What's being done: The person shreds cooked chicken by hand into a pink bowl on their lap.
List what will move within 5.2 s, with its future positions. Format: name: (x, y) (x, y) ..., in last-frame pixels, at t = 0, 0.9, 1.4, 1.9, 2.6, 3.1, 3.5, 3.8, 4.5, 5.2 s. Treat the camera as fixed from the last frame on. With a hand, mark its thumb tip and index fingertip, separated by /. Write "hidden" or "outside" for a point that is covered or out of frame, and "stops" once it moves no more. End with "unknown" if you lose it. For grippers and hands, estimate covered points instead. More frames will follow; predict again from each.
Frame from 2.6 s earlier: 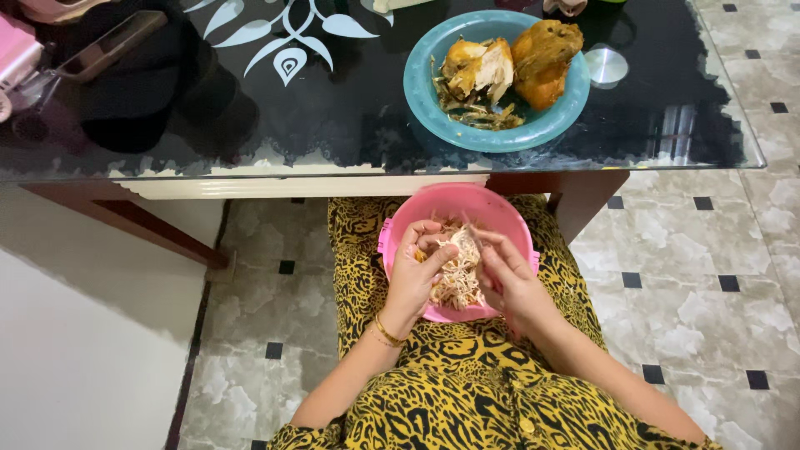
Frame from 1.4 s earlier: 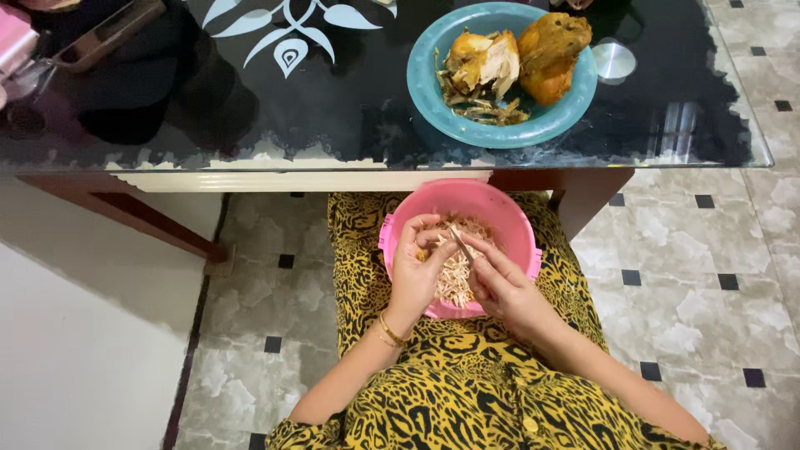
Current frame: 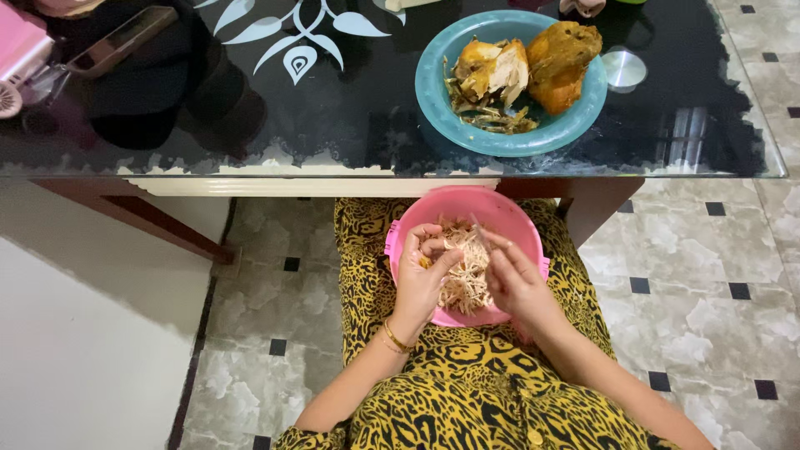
small piece of cooked chicken: (438, 259) (431, 260) (440, 264) (456, 263) (447, 249) (463, 255) (467, 262) (468, 264) (464, 259) (452, 251)
left hand: (457, 254)/(441, 233) (455, 249)/(446, 234) (443, 261)/(429, 221) (451, 256)/(444, 228) (444, 246)/(450, 228) (461, 251)/(460, 246) (466, 256)/(465, 253) (468, 256)/(465, 259) (462, 251)/(459, 250) (459, 250)/(464, 246)
right hand: (492, 258)/(475, 237) (487, 267)/(469, 247) (493, 264)/(477, 251) (489, 266)/(473, 255) (496, 259)/(480, 247) (488, 263)/(471, 242) (491, 257)/(477, 237) (492, 259)/(478, 240) (481, 269)/(469, 248) (484, 271)/(467, 252)

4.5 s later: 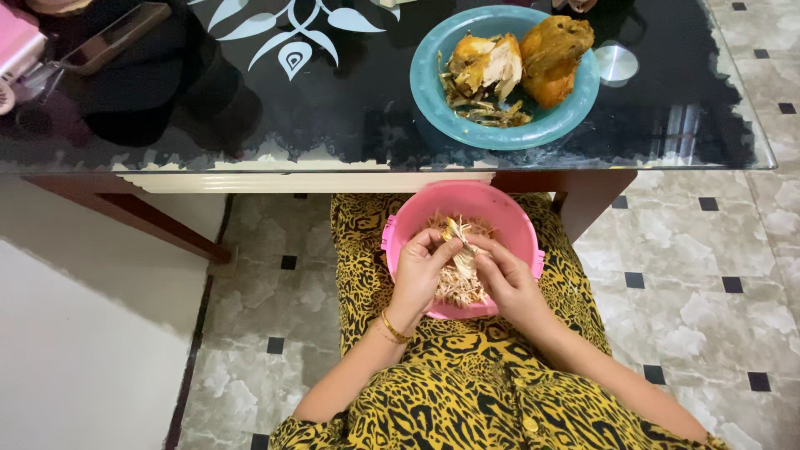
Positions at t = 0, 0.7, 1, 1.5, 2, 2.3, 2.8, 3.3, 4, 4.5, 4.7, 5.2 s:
small piece of cooked chicken: (459, 250) (447, 243) (448, 241) (447, 242) (442, 245) (443, 245) (447, 243) (444, 245) (459, 241) stops
small knife with a red handle: (482, 269) (480, 265) (484, 267) (481, 266) (482, 265) (501, 260) (482, 267) (482, 266) (484, 268) (497, 264) (480, 265) (495, 262)
left hand: (456, 243)/(453, 241) (454, 242)/(459, 238) (454, 240)/(461, 238) (458, 241)/(462, 238) (457, 240)/(459, 239) (456, 243)/(457, 238) (457, 246)/(462, 241) (459, 243)/(463, 238) (453, 242)/(458, 226) stops
right hand: (476, 260)/(464, 240) (479, 262)/(462, 244) (482, 260)/(466, 241) (479, 260)/(464, 240) (483, 261)/(466, 245) (497, 246)/(482, 229) (476, 260)/(463, 242) (484, 259)/(471, 243) (488, 255)/(471, 238) (495, 246)/(481, 228) (478, 259)/(464, 244) (494, 244)/(482, 232)

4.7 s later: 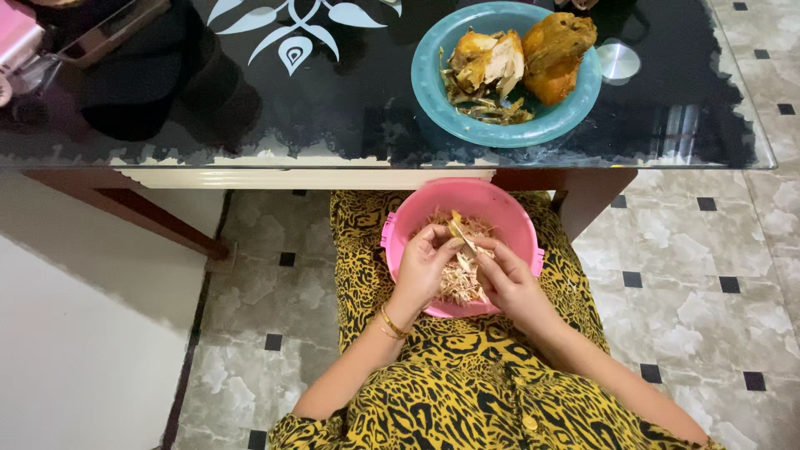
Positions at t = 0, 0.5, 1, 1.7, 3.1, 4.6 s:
small piece of cooked chicken: (459, 241) (463, 245) (460, 245) (467, 257) (465, 257) (453, 257)
small knife with a red handle: (482, 265) (497, 262) (481, 268) (505, 253) (492, 264) (497, 267)
left hand: (457, 241)/(459, 233) (460, 242)/(457, 231) (461, 243)/(465, 237) (475, 254)/(481, 255) (474, 255)/(475, 256) (459, 245)/(466, 245)
right hand: (481, 259)/(467, 244) (497, 244)/(484, 232) (481, 258)/(469, 242) (496, 241)/(486, 224) (496, 252)/(480, 233) (497, 250)/(482, 235)

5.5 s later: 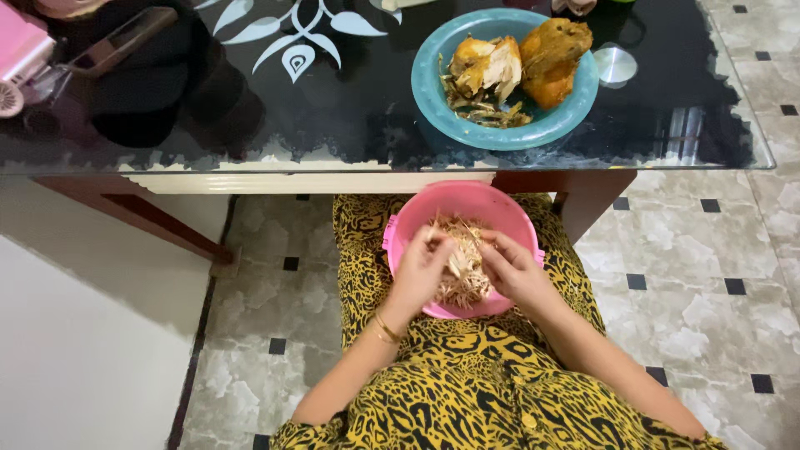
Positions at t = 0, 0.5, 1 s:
left hand: (453, 245)/(454, 247) (452, 247)/(448, 231) (453, 250)/(437, 232)
right hand: (485, 246)/(473, 236) (479, 262)/(462, 245) (484, 248)/(469, 230)

